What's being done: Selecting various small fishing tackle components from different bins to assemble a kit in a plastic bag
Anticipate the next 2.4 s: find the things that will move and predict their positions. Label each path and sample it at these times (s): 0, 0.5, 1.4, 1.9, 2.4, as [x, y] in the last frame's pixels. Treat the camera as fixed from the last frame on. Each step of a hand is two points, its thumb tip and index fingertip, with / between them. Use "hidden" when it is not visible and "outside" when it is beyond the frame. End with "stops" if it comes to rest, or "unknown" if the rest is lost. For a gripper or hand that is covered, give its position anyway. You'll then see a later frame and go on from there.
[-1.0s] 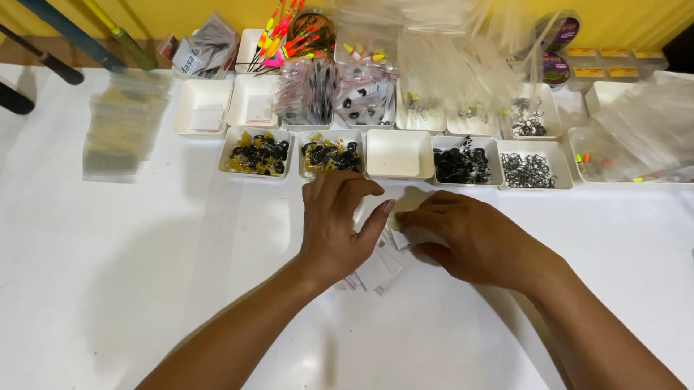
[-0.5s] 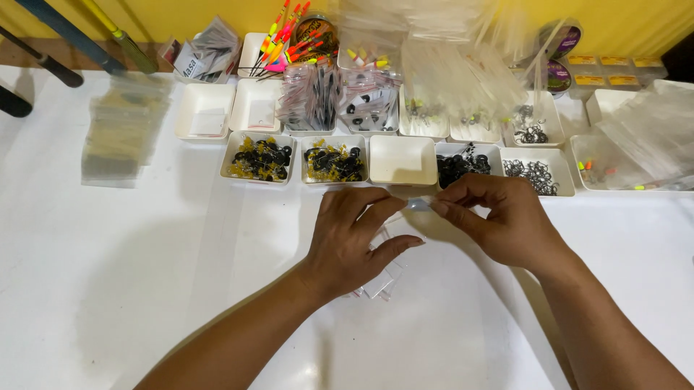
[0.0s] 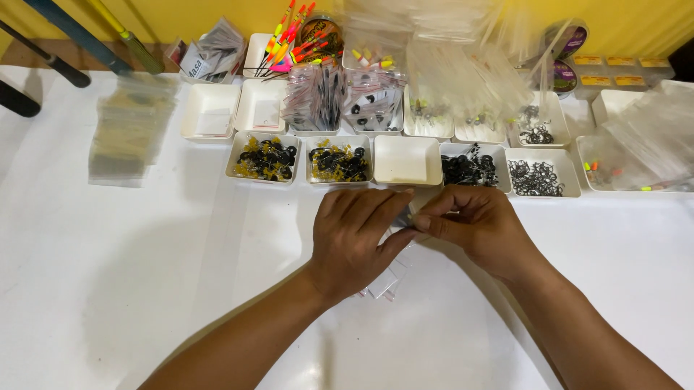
left hand: [421, 226]/[413, 191] [411, 219]/[410, 196] [429, 247]/[417, 198] [421, 233]/[411, 206] [419, 223]/[406, 205]
right hand: [419, 224]/[421, 220] [421, 214]/[417, 204] [430, 220]/[421, 230] [424, 215]/[417, 221] [479, 181]/[471, 177]

